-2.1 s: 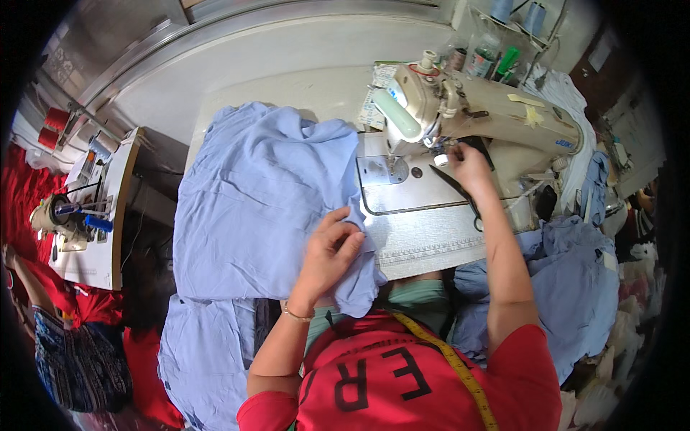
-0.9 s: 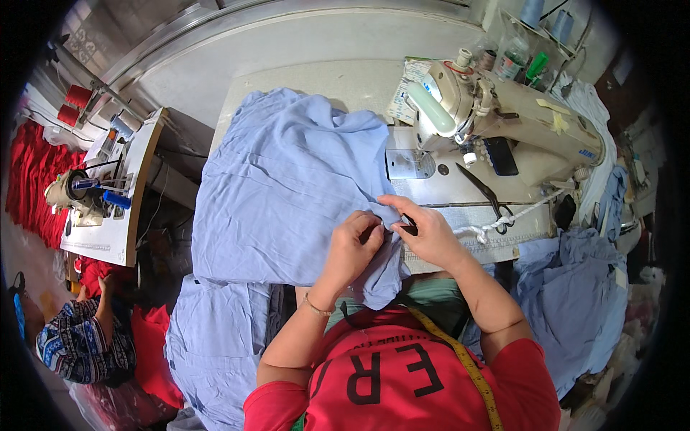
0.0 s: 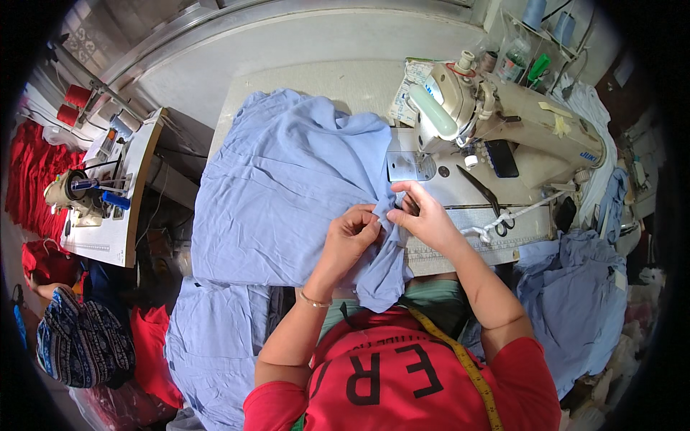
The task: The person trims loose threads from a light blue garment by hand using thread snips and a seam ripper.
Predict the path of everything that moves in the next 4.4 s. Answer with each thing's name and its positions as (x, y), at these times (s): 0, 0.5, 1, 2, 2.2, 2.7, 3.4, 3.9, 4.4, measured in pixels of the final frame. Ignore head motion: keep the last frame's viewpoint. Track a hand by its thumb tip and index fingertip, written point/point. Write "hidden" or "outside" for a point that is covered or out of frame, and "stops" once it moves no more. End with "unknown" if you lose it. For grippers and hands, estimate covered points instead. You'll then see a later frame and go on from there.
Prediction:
thread snips on a white cord: (411, 207) (400, 230) (394, 224) (390, 221) (392, 220) (399, 217) (390, 219) stops
right hand: (393, 216)/(394, 193) (396, 239)/(397, 225) (395, 233)/(401, 227) (393, 226)/(397, 225) (394, 227)/(397, 225) (392, 222)/(397, 219) (390, 225)/(398, 223) (391, 225)/(396, 222) (396, 226)/(396, 223)

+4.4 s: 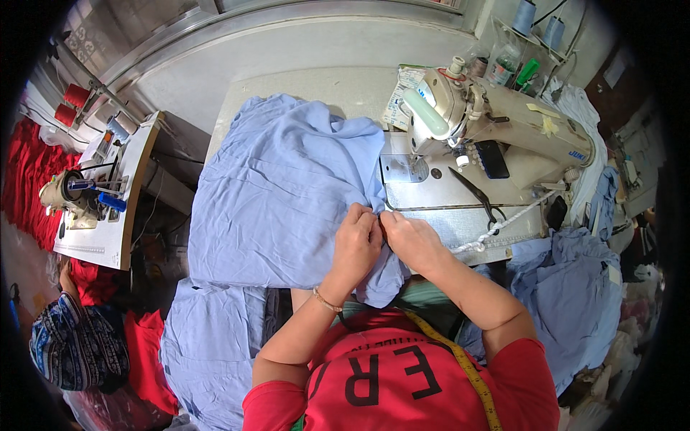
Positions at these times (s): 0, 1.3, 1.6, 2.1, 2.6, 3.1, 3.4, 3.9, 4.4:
thread snips on a white cord: (384, 219) (387, 216) (399, 214) (392, 211) (397, 219) (386, 219) stops
right hand: (391, 227)/(390, 224) (389, 224)/(392, 219) (388, 220)/(392, 206) (384, 219)/(384, 204) (391, 223)/(388, 211) (386, 226)/(391, 222) stops

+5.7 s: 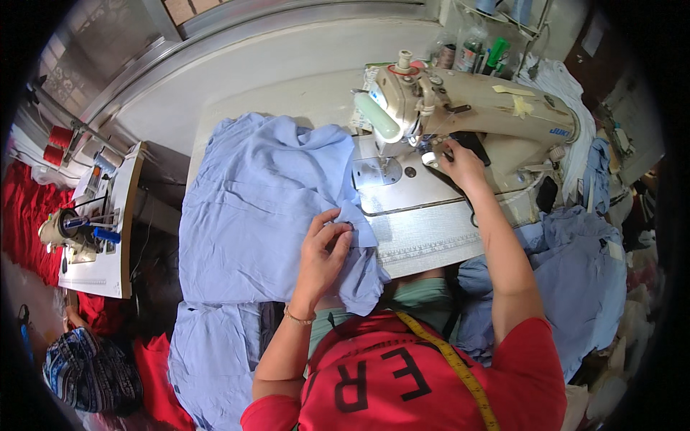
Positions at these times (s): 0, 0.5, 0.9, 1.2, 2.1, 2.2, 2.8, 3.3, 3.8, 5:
light blue shirt: (276, 212) (272, 215) (268, 215) (266, 215) stops
left hand: (349, 236)/(347, 230) (333, 247)/(332, 235) (323, 248)/(315, 220) (350, 257)/(326, 226) (329, 266)/(331, 245) (321, 266)/(323, 245) (289, 236)/(312, 222) (322, 232)/(311, 214) (333, 231)/(307, 212) (331, 232)/(306, 212)
right hand: (440, 158)/(447, 148) (374, 236)/(379, 215) (366, 237)/(356, 217) (373, 231)/(369, 208) (330, 247)/(303, 198) (333, 243)/(307, 195) (336, 240)/(332, 213) (334, 237)/(328, 221) (345, 231)/(346, 227) (347, 231)/(348, 227)

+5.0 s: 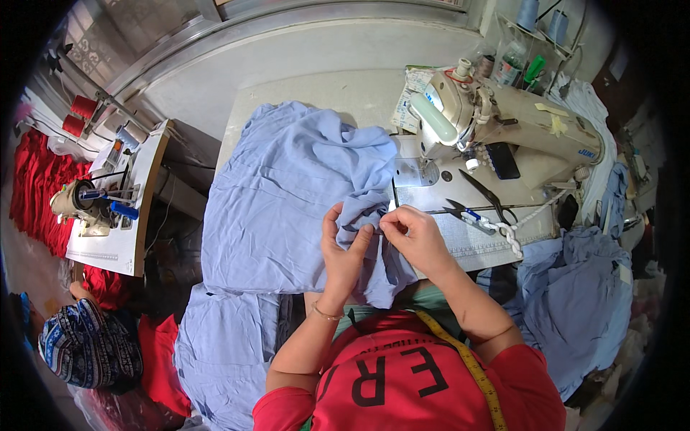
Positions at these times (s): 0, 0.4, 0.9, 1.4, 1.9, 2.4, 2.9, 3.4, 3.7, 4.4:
left hand: (368, 227)/(344, 204) (373, 229)/(347, 207) (357, 224)/(345, 207) (353, 225)/(351, 210) (365, 231)/(350, 207) (371, 236)/(350, 208) (366, 228)/(348, 204) stops
right hand: (385, 227)/(386, 223) (380, 229)/(386, 225) (398, 222)/(397, 217) (385, 218)/(383, 213) (379, 230)/(380, 225) (380, 228)/(386, 225) (411, 215)/(411, 209) (381, 226)/(384, 222) (419, 197)/(421, 202) (397, 221)/(395, 227)

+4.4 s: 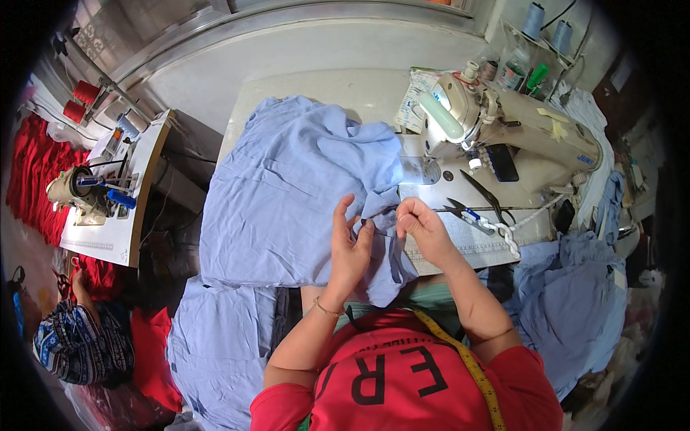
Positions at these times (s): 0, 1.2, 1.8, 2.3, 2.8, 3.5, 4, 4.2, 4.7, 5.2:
left hand: (370, 225)/(351, 197) (365, 225)/(372, 227) (376, 226)/(377, 230) (373, 224)/(377, 228) (381, 228)/(379, 229) (378, 226)/(378, 229) (375, 224)/(376, 229) (377, 225)/(377, 228) (373, 224)/(375, 229) (383, 234)/(378, 227)
right hand: (399, 217)/(397, 224) (383, 228)/(382, 219) (392, 231)/(389, 224) (392, 229)/(393, 222) (390, 233)/(393, 227) (388, 229)/(391, 222) (420, 212)/(416, 208) (388, 230)/(391, 223) (430, 198)/(435, 198) (392, 231)/(395, 233)

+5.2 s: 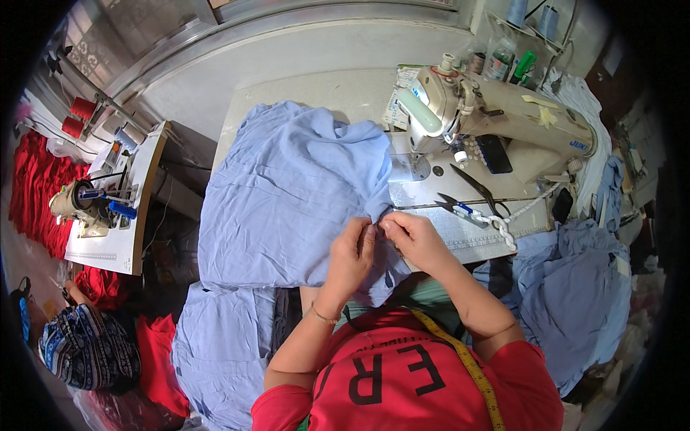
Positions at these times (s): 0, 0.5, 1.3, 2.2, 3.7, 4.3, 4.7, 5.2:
light blue shirt: (294, 199) (309, 201) (319, 200) (326, 197) (311, 199) (313, 201) (320, 201) (268, 166)
left hand: (374, 232)/(369, 224) (403, 267)/(401, 259) (353, 230)/(356, 205) (366, 228)/(375, 218) (363, 215)/(363, 203) (367, 223)/(365, 219) (342, 211)/(348, 209) (222, 55)/(230, 53)
right hand: (382, 228)/(386, 230) (416, 216)/(404, 207) (446, 217)/(450, 198) (414, 217)/(418, 214) (380, 219)/(378, 187) (381, 223)/(374, 194) (376, 254)/(366, 235) (267, 99)/(270, 58)

